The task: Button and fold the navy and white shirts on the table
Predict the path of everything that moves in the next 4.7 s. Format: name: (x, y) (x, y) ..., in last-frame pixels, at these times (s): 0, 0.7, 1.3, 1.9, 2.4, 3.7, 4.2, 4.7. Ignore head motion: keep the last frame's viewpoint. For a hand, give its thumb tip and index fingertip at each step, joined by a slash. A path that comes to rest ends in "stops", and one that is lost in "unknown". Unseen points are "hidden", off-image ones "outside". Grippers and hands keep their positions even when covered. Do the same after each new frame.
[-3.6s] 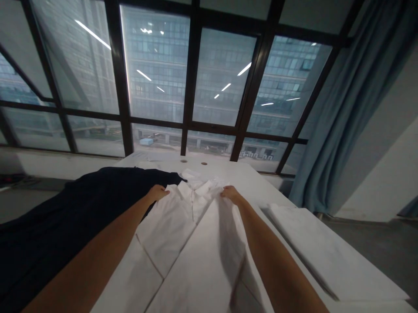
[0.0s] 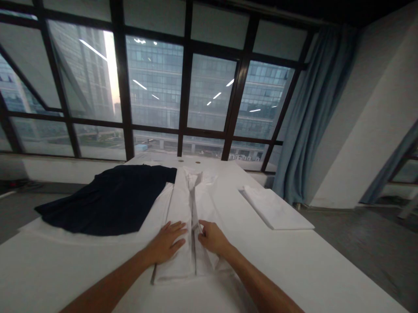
white long-sleeved shirt: (193, 222) (193, 221) (197, 228) (201, 231) (201, 228) (198, 223) (198, 225) (198, 219)
left hand: (184, 241)/(189, 231) (189, 247)/(191, 232) (195, 268)/(197, 243) (204, 201)/(201, 207) (208, 212)/(206, 210) (185, 191)/(184, 188) (184, 187)/(182, 185) (188, 177)/(186, 173)
right hand: (202, 236)/(196, 224) (199, 235)/(196, 227) (203, 253)/(204, 227) (217, 194)/(214, 193) (206, 185)/(208, 187) (205, 188)/(206, 188) (205, 188)/(207, 186) (206, 177)/(211, 173)

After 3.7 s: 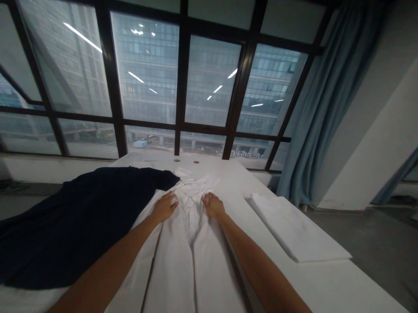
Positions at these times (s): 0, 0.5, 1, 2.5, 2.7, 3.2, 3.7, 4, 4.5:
white long-sleeved shirt: (193, 248) (193, 249) (193, 243) (197, 289) (198, 291) (200, 293) outside (195, 280) (195, 264)
left hand: (177, 203)/(177, 198) (177, 196)/(174, 193) (181, 185)/(179, 180) outside outside/(187, 312) outside/(171, 307) (138, 295)/(150, 292) (168, 226)/(162, 243) (170, 218)/(165, 228)
right hand: (202, 199)/(204, 197) (203, 197)/(206, 194) (205, 184)/(210, 178) outside/(197, 268) (224, 281)/(213, 255) outside/(226, 276) (277, 305)/(257, 309) (220, 232)/(226, 244) (219, 221)/(221, 226)

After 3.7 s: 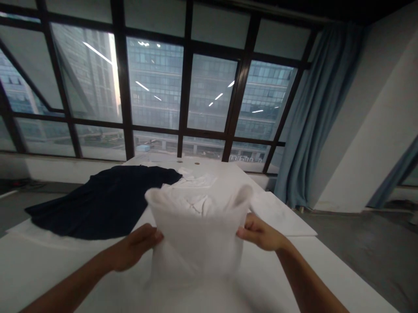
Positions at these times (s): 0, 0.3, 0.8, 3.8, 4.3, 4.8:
white long-sleeved shirt: (198, 233) (194, 232) (194, 230) (278, 206) (279, 215) (278, 217)
left hand: (162, 224)/(167, 232) (176, 201)/(171, 215) (176, 200)/(172, 208) (192, 230)/(196, 222) (193, 230)/(196, 222) (138, 208)/(134, 208)
right hand: (235, 223)/(228, 236) (212, 208)/(217, 218) (214, 206)/(215, 210) (284, 179)/(292, 175) (258, 215)/(260, 209) unknown

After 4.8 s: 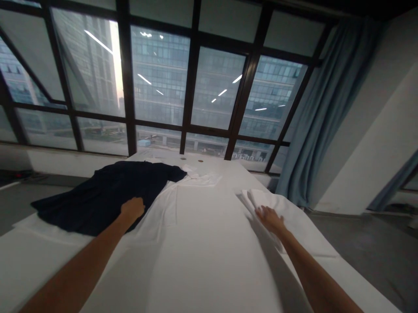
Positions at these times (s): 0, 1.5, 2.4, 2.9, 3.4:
navy short-sleeved shirt: (111, 197) (183, 237) (188, 253) (193, 227) (210, 218)
left hand: (145, 205)/(141, 204) (162, 208)/(165, 201) (162, 214)/(153, 213) (155, 185)/(158, 188) (174, 181)/(171, 176)

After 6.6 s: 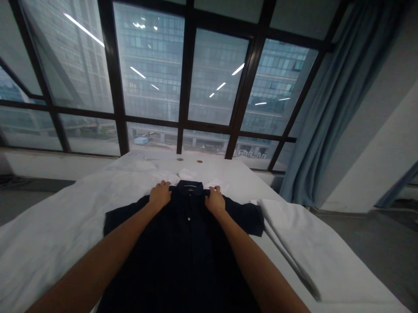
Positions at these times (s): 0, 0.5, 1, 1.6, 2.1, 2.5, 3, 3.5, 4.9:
navy short-sleeved shirt: (188, 252) (190, 253) (191, 252) (190, 259) (191, 263) (190, 265) (190, 274) (192, 273) (191, 277)
left hand: (172, 191)/(172, 187) (187, 206)/(187, 208) (190, 202)/(190, 209) (191, 202)/(191, 207) (191, 202)/(192, 206) (191, 203)/(192, 205) (187, 213)/(188, 214) (191, 222)/(192, 227) (193, 215)/(191, 224)
right hand: (207, 196)/(209, 191) (193, 206)/(194, 207) (194, 202)/(193, 203) (194, 203)/(194, 205) (192, 205)/(193, 206) (194, 203)/(194, 208) (193, 213)/(195, 216) (198, 219)/(196, 224) (195, 219)/(195, 220)

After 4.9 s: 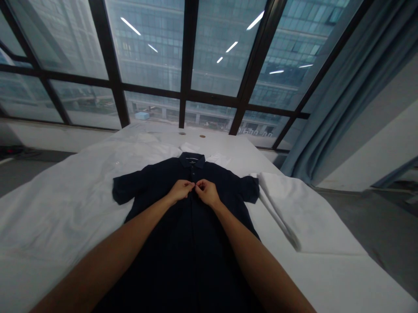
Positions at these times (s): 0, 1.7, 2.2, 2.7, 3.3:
navy short-sleeved shirt: (191, 230) (189, 228) (189, 228) (191, 213) (191, 211)
left hand: (194, 183)/(192, 190) (163, 177)/(160, 175) unknown
right hand: (195, 186)/(196, 187) (240, 182)/(239, 179) (256, 190)/(258, 186) (221, 172)/(225, 167) (220, 165)/(225, 159)

